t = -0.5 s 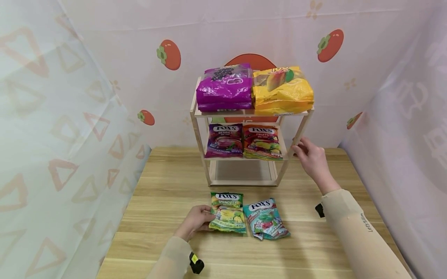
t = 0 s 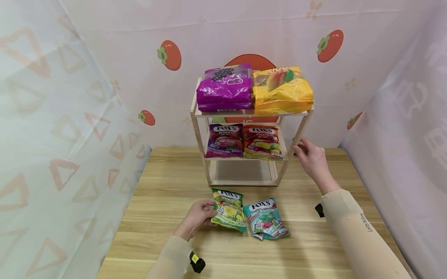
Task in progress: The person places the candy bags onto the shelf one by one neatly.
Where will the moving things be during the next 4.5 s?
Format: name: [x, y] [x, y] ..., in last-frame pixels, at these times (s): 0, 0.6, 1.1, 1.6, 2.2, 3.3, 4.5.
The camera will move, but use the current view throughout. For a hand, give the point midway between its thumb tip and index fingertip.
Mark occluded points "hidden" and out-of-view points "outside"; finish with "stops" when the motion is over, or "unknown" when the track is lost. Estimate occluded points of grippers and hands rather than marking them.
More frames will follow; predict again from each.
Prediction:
green and yellow Fox's candy bag: [228, 210] [229, 208] [228, 201] [227, 195] [225, 191] [225, 186] [225, 186]
left hand: [214, 209] [216, 205] [217, 200] [215, 194] [213, 191] [214, 195] [225, 199]

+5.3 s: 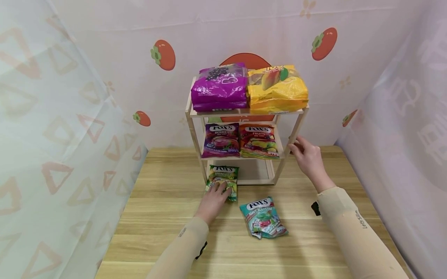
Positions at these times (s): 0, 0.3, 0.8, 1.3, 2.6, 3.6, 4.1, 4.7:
green and yellow Fox's candy bag: [223, 183] [222, 181] [223, 178] [223, 176] [223, 172] stops
left hand: [224, 194] [224, 192] [224, 189] [224, 186] [222, 183] [224, 188] [221, 193] [220, 191]

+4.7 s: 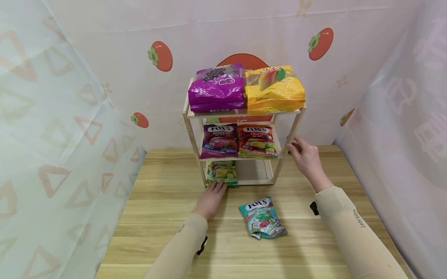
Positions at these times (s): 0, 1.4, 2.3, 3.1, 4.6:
left hand: [219, 191] [212, 187] [190, 160] [190, 144] [191, 133]

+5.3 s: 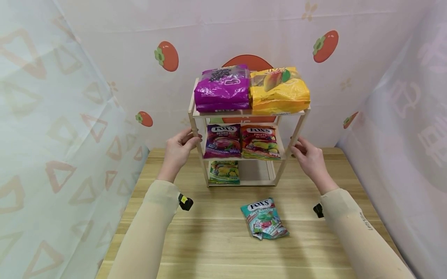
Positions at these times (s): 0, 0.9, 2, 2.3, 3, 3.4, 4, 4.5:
right hand: [290, 143] [283, 172] [274, 217] [273, 222] [270, 224] [270, 225] [268, 224] [267, 220]

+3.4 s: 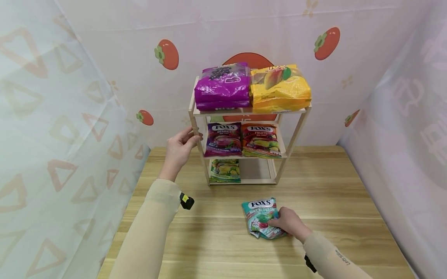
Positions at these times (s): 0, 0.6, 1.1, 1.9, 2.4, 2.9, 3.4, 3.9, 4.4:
teal Fox's candy bag: [264, 219] [264, 219] [264, 217] [265, 207] [266, 198] [263, 192] [262, 188] stops
right hand: [270, 223] [269, 222] [268, 219] [269, 205] [271, 196] [268, 190] stops

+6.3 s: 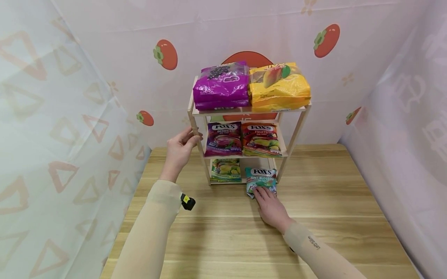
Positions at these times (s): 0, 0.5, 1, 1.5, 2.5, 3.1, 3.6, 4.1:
teal Fox's candy bag: [261, 183] [261, 183] [261, 182] [261, 180] [260, 177] [260, 175] [260, 173] [259, 170]
right hand: [254, 198] [253, 196] [253, 192] [253, 187] [260, 187] [260, 191] [258, 195] [256, 194]

